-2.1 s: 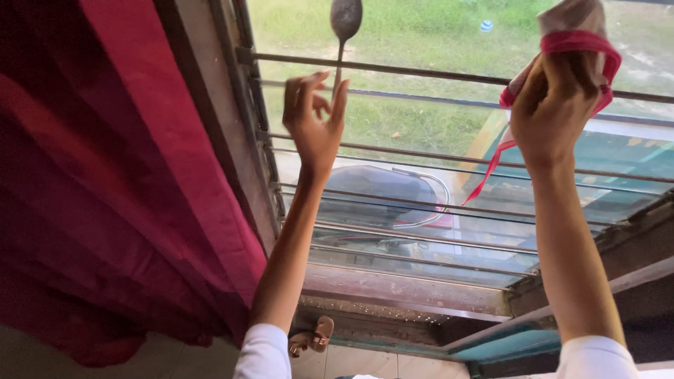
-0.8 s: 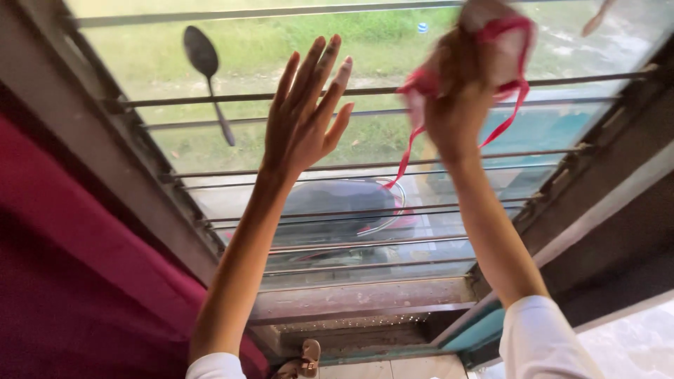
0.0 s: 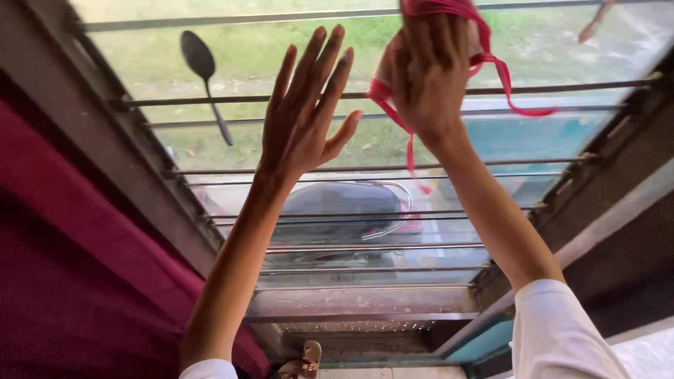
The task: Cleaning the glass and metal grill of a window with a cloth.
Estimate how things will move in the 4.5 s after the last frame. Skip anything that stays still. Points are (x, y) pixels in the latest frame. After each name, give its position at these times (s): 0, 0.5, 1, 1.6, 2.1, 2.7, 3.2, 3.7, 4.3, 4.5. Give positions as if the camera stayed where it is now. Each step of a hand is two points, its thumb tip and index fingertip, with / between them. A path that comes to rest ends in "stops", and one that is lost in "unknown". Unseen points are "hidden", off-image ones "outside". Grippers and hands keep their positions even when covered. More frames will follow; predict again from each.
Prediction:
white cloth with pink trim: (437, 32) (365, 30) (344, 27) (314, 24) (347, 165) (397, 206) (463, 195) (514, 185) (456, 192) (456, 197)
left hand: (356, 108)/(348, 49) (277, 120)/(243, 60) (279, 100)/(242, 35) (299, 111)/(249, 43) (318, 178)/(314, 167) (365, 230)/(369, 213) (393, 206)/(392, 193) (401, 205)/(398, 193) (405, 211)/(403, 200) (405, 218)/(402, 205)
right hand: (400, 39)/(406, 3) (327, 53)/(333, 32) unknown

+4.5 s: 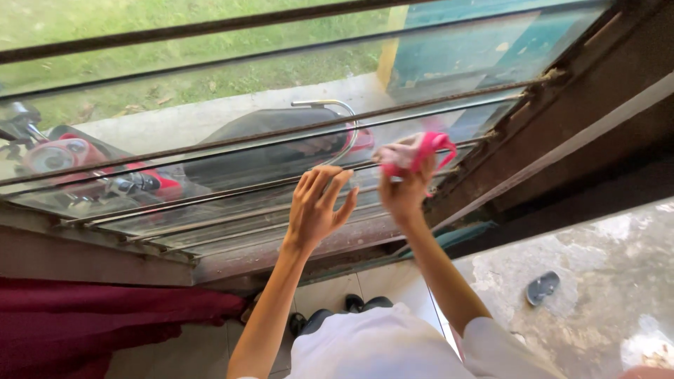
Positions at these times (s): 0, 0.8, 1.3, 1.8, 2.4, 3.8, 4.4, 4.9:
white cloth with pink trim: (413, 153) (451, 180) (445, 161) (464, 158) (409, 167) (360, 186) (228, 229) (148, 250)
left hand: (354, 188)/(349, 174) (336, 199)/(327, 185) (360, 205)/(356, 191) (354, 209)/(351, 191) (351, 206)/(343, 182) (257, 250)/(238, 231) (204, 287)/(179, 270) (163, 319)/(137, 306)
right hand: (401, 155)/(401, 149) (477, 185)/(483, 175) (427, 167)/(431, 160) (435, 158)/(436, 151) (374, 174)/(377, 165) (324, 198)/(323, 188) (218, 251)/(202, 233) (144, 272)/(113, 258)

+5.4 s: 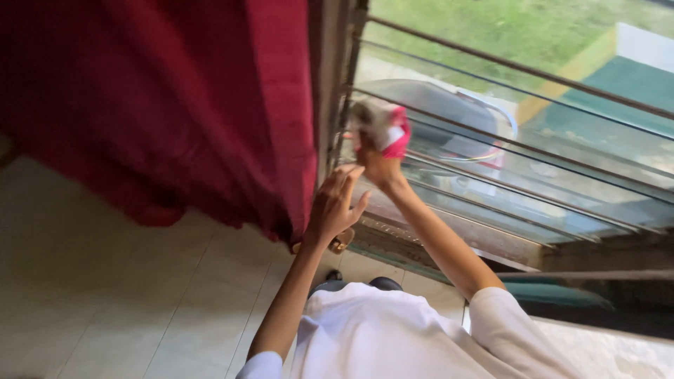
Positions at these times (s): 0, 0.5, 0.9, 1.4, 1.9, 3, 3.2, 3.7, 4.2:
white cloth with pink trim: (379, 126) (469, 173) (472, 165) (496, 172) (633, 219) (567, 195) (487, 168) (388, 134) (400, 137)
left hand: (368, 193)/(361, 169) (397, 187)/(393, 162) (430, 180)/(430, 156) (458, 176)/(459, 160) (540, 205)/(548, 188) (527, 208)/(528, 181) (462, 190)/(458, 164) (374, 186)/(368, 156) (380, 181)/(377, 155)
right hand: (362, 145)/(359, 127) (425, 169)/(433, 150) (435, 170)/(451, 156) (467, 181)/(475, 164) (602, 212)/(611, 203) (530, 194)/(540, 182) (455, 174)/(466, 157) (361, 154)/(363, 125) (371, 155)/(377, 128)

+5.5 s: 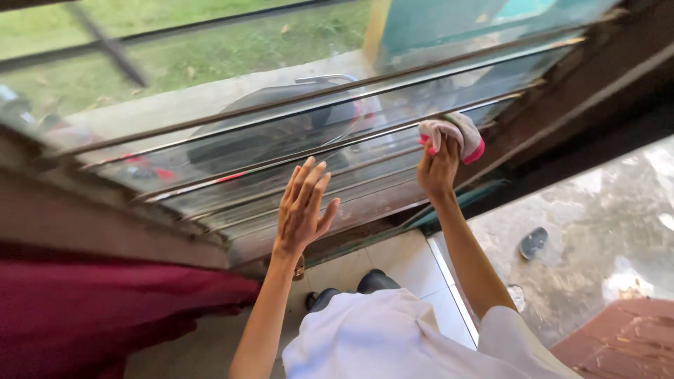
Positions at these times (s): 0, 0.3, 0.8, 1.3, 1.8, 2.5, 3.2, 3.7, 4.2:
white cloth with pink trim: (453, 135) (496, 124) (516, 124) (443, 141) (346, 180) (353, 202) (384, 169) (478, 137) (442, 167)
left hand: (335, 196)/(327, 175) (383, 179)/(379, 156) (438, 169)/(435, 145) (405, 182)/(398, 158) (331, 209)/(323, 190) (350, 231)/(346, 212) (357, 199)/(340, 172) (360, 192)/(345, 167) (367, 192)/(347, 168)
right hand: (427, 141)/(429, 128) (471, 129)/(473, 117) (504, 119)/(508, 110) (431, 150)/(427, 145) (366, 167)/(357, 165) (369, 181)/(357, 180) (391, 169)/(386, 152) (472, 137)/(478, 126) (443, 168)/(443, 160)

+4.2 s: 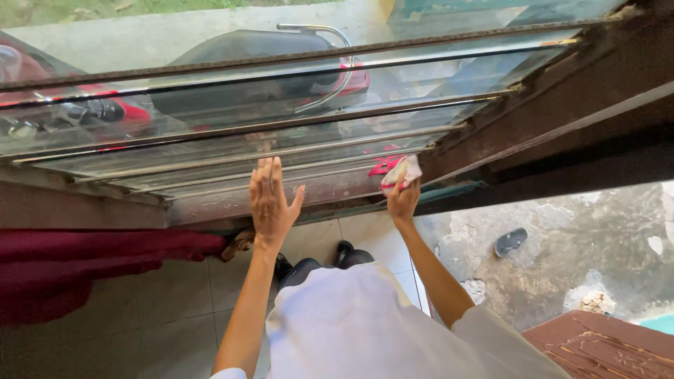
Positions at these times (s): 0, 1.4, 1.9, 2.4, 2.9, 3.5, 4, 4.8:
white cloth with pink trim: (401, 172) (399, 168) (305, 187) (193, 203) (175, 209) (262, 200) (350, 180) (401, 173)
left hand: (305, 188)/(282, 160) (311, 206)/(304, 178) (268, 222)/(252, 195) (195, 247)/(173, 223) (177, 257)/(142, 238) (233, 231)/(215, 208) (309, 207)/(305, 185) (335, 200)/(332, 179)
right hand: (401, 174)/(404, 165) (387, 172)/(398, 156) (297, 201)/(299, 179) (194, 227)/(184, 207) (183, 227)/(170, 207) (270, 211)/(263, 191) (351, 189)/(350, 170) (407, 182)/(408, 173)

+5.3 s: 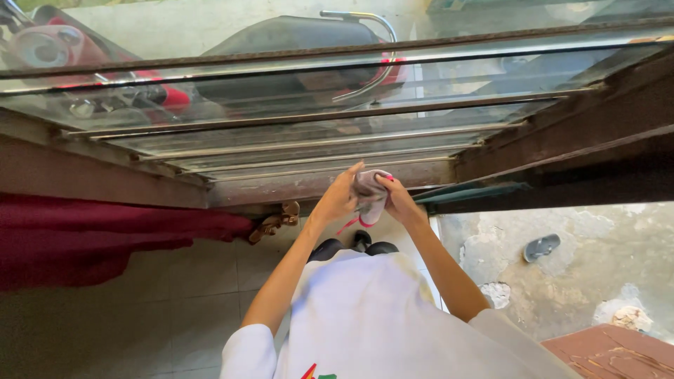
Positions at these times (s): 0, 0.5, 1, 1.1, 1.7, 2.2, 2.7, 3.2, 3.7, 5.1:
white cloth with pink trim: (372, 193) (368, 193) (414, 173) (439, 169) (428, 172) (431, 166) (301, 186) (202, 195) (298, 190) (362, 164)
left hand: (354, 193)/(359, 166) (345, 181)/(348, 180) (352, 184)/(351, 169) (351, 187)/(350, 171) (329, 196)/(325, 183) (316, 195)/(311, 180) (241, 216)/(231, 202) (194, 235)/(183, 226) (230, 216)/(224, 202) (313, 183)/(310, 166)
right hand: (381, 175)/(372, 173) (375, 186)/(367, 188) (424, 168)/(420, 170) (439, 161)/(431, 166) (438, 153)/(435, 155) (437, 155)/(431, 157) (293, 172)/(297, 178) (197, 186)/(199, 189) (304, 173)/(309, 186) (370, 148)/(366, 158)

